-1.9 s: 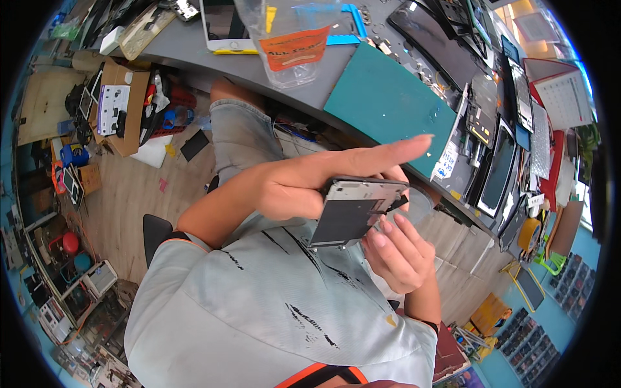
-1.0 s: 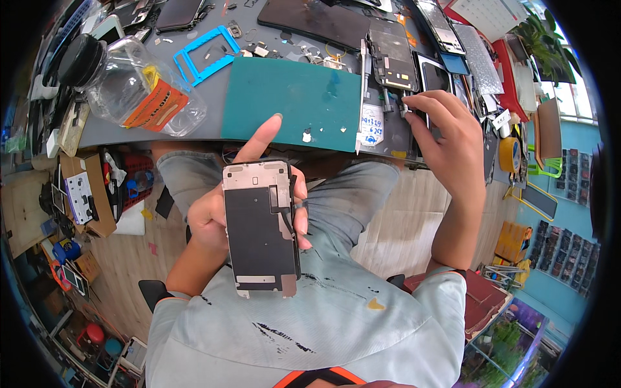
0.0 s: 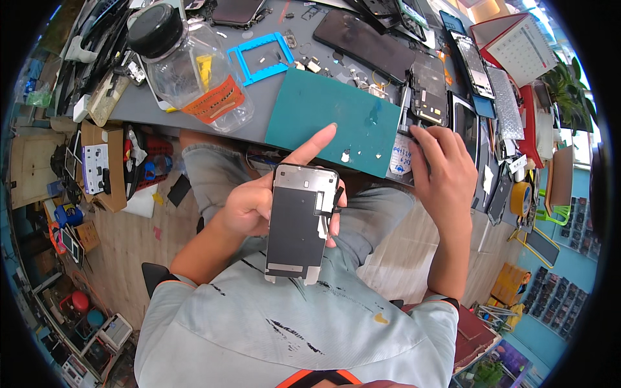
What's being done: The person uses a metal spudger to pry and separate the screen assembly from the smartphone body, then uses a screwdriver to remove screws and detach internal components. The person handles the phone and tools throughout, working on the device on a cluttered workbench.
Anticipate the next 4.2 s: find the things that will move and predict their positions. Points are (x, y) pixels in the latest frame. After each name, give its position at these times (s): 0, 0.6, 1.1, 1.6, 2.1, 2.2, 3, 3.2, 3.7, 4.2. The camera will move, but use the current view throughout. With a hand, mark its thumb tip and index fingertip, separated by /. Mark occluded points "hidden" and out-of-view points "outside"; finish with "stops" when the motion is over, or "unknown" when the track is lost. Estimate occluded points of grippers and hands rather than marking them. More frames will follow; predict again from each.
black phone screen assembly: (300, 222) (301, 219) (295, 241) (296, 245) (295, 246) (296, 246) (296, 246) (297, 249) stops
thin metal screen backplate: (298, 225) (299, 222) (293, 244) (293, 248) (292, 249) (292, 249) (293, 250) (294, 253) stops
gray precision screwdriver: (417, 131) (462, 163) (403, 141) (408, 184) (400, 189) (399, 190) (398, 191) (400, 200) stops
left hand: (271, 220)/(330, 128) (270, 215)/(329, 123) (271, 248)/(325, 139) (273, 244)/(333, 144) (270, 244)/(332, 145) (270, 245)/(332, 146) (271, 246)/(335, 150) (275, 249)/(338, 158) stops
right hand: (418, 146)/(421, 135) (487, 171)/(486, 151) (403, 141)/(430, 106) (427, 169)/(426, 128) (417, 171)/(416, 133) (416, 171)/(415, 133) (415, 173)/(414, 145) (403, 189)/(418, 173) (389, 214)/(415, 174) (396, 213)/(411, 173)

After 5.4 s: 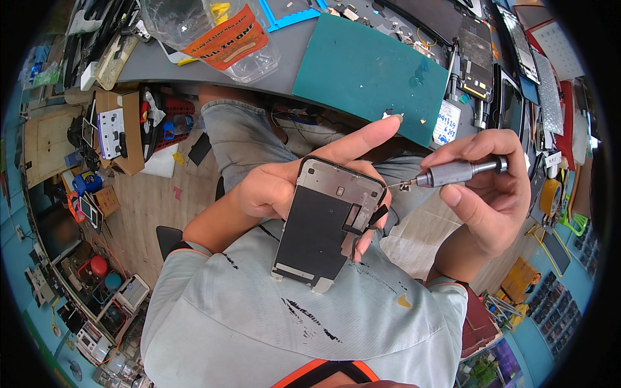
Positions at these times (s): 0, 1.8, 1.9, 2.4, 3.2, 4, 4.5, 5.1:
black phone screen assembly: (326, 221) (304, 195) (304, 191) (301, 188) (340, 190) (352, 185) (367, 170) (378, 165)
thin metal screen backplate: (322, 224) (301, 198) (302, 193) (299, 192) (341, 191) (366, 183) (412, 111) (440, 75)
gray precision screwdriver: (454, 173) hidden hidden hidden (432, 286) (428, 279) (505, 242) (534, 196)
left hand: (302, 219)/(382, 119) (271, 192)/(349, 98) (271, 189)/(347, 95) (268, 187)/(345, 93) (305, 173)/(382, 79) (318, 151)/(390, 88) (308, 60)/(392, 60) (319, 30)/(418, 87)
right hand: (447, 193)/(473, 142) outside outside outside (388, 255)/(402, 232) (409, 229)/(411, 225) (477, 173)/(499, 163) (506, 135)/(521, 118)

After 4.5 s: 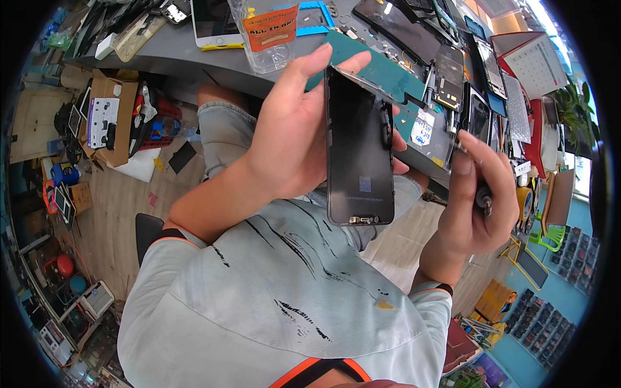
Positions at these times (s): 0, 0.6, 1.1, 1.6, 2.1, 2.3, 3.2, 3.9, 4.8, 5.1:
black phone screen assembly: (360, 150) (370, 143) (379, 141) (384, 138) (387, 141) (387, 142) (378, 143) (376, 177) stops
thin metal screen backplate: (398, 99) (419, 73) (419, 65) (425, 65) (429, 78) (430, 78) (421, 76) (441, 122) (442, 116) (441, 114)
gray precision screwdriver: (483, 197) (500, 157) (500, 139) (509, 185) (443, 146) (437, 146) (502, 171) hidden hidden hidden
left hand: (327, 54)/(382, 68) (337, 35)/(402, 85) (343, 36)/(399, 80) (343, 40)/(395, 77) (350, 39)/(396, 76) (351, 39)/(398, 77) (339, 37)/(394, 83) (366, 57)/(418, 121) (366, 60)/(419, 115) (363, 62)/(415, 117)
right hand: (450, 147)/(466, 130) (470, 115)/(480, 102) (470, 103)/(480, 89) (476, 135)/(494, 112) (437, 173)/(405, 83) (433, 174)/(402, 83) (485, 193)/(462, 123) (422, 160)/(410, 111) (410, 137)/(413, 126) (412, 138)/(411, 125)

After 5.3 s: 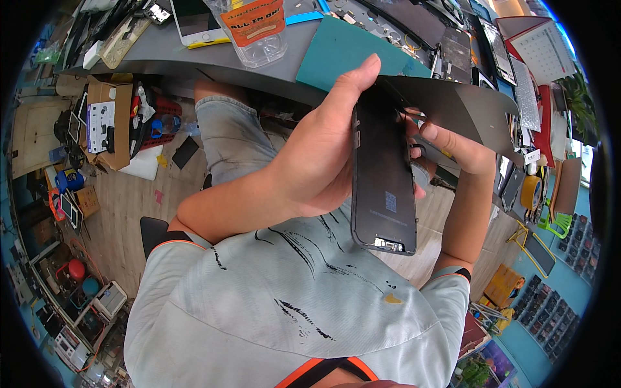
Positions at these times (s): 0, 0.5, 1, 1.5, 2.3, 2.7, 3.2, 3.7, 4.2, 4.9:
black phone screen assembly: (384, 175) (384, 168) (358, 153) (352, 128) (388, 111) (391, 109) (399, 114) (403, 119) stops
thin metal screen backplate: (452, 109) (452, 95) (420, 64) (404, 27) (422, 19) (421, 12) (427, 18) (430, 21) stops
gray precision screwdriver: hidden hidden (464, 131) (456, 108) hidden hidden (449, 112) stops
flat metal spudger: hidden hidden hidden hidden hidden hidden (531, 133) (469, 105) (469, 104) (471, 98)
left hand: (365, 52)/(421, 109) (361, 50)/(422, 103) (311, 32)/(389, 68) (296, 24)/(383, 42) (329, 8)/(395, 41) (327, 11)/(395, 40) (334, 16)/(395, 46) (340, 12)/(398, 44) (338, 16)/(396, 47) (340, 18)/(400, 50)
right hand: (420, 132)/(417, 108) (421, 126)/(419, 103) (461, 117)/(458, 87) (442, 114)/(451, 97) (434, 104)/(428, 77) (438, 111)/(431, 83) (534, 150)/(537, 128) (457, 115)/(470, 92) (459, 107)/(461, 84) (452, 100)/(463, 79)

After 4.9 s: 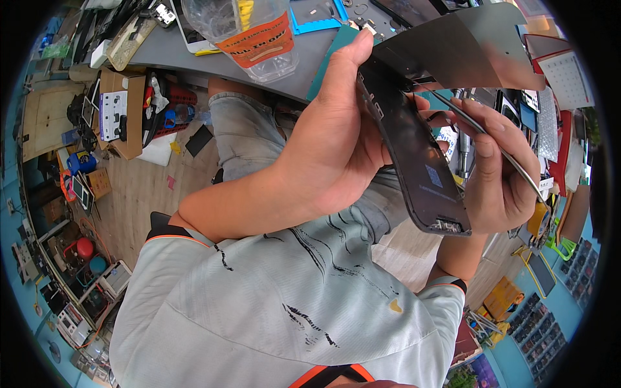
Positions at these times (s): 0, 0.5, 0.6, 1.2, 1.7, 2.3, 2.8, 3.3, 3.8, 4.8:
thin metal screen backplate: (461, 50) (463, 52) (463, 52) (464, 59) (466, 74) (462, 56) (462, 57) (460, 58) (462, 59) (465, 66)
flat metal spudger: (491, 141) (490, 145) (486, 148) (500, 138) (492, 135) (491, 152) (471, 128) (475, 120) (485, 122) (479, 129)
right hand: (471, 138)/(486, 118) (473, 140)/(482, 115) (467, 140)/(480, 117) (472, 125)/(478, 98) (460, 121)/(465, 97) (483, 161)/(486, 134) (461, 134)/(462, 111) (459, 126)/(467, 103) (471, 121)/(469, 100) (462, 124)/(460, 103)

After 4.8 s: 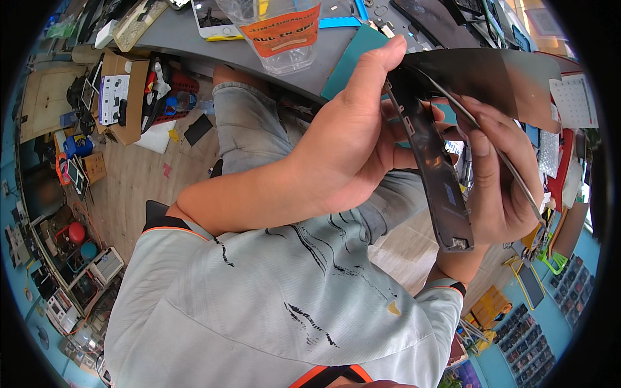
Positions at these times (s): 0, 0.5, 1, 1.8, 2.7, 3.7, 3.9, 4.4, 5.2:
black phone screen assembly: (432, 163) (432, 165) (429, 170) (427, 174) (426, 179) (411, 183) (407, 177) (388, 168) (403, 152)
thin metal screen backplate: (484, 81) (484, 84) (486, 85) (484, 91) (490, 106) (471, 123) (459, 139) (431, 147) (442, 133)
flat metal spudger: (492, 143) (489, 151) (501, 151) (505, 161) (499, 170) (530, 238) (511, 256) (497, 226) (481, 225)
left hand: (391, 40)/(436, 86) (392, 43)/(435, 90) (391, 37)/(437, 88) (389, 36)/(438, 92) (399, 44)/(444, 101) (397, 44)/(440, 90) (384, 39)/(436, 81) (365, 30)/(422, 52) (362, 31)/(414, 33)
right hand: (476, 135)/(477, 115) (472, 141)/(474, 119) (482, 144)/(487, 121) (485, 145)/(489, 128) (479, 158)/(487, 141) (504, 179)/(541, 166) (489, 186)/(523, 177) (456, 192)/(474, 196) (438, 198)/(466, 196)

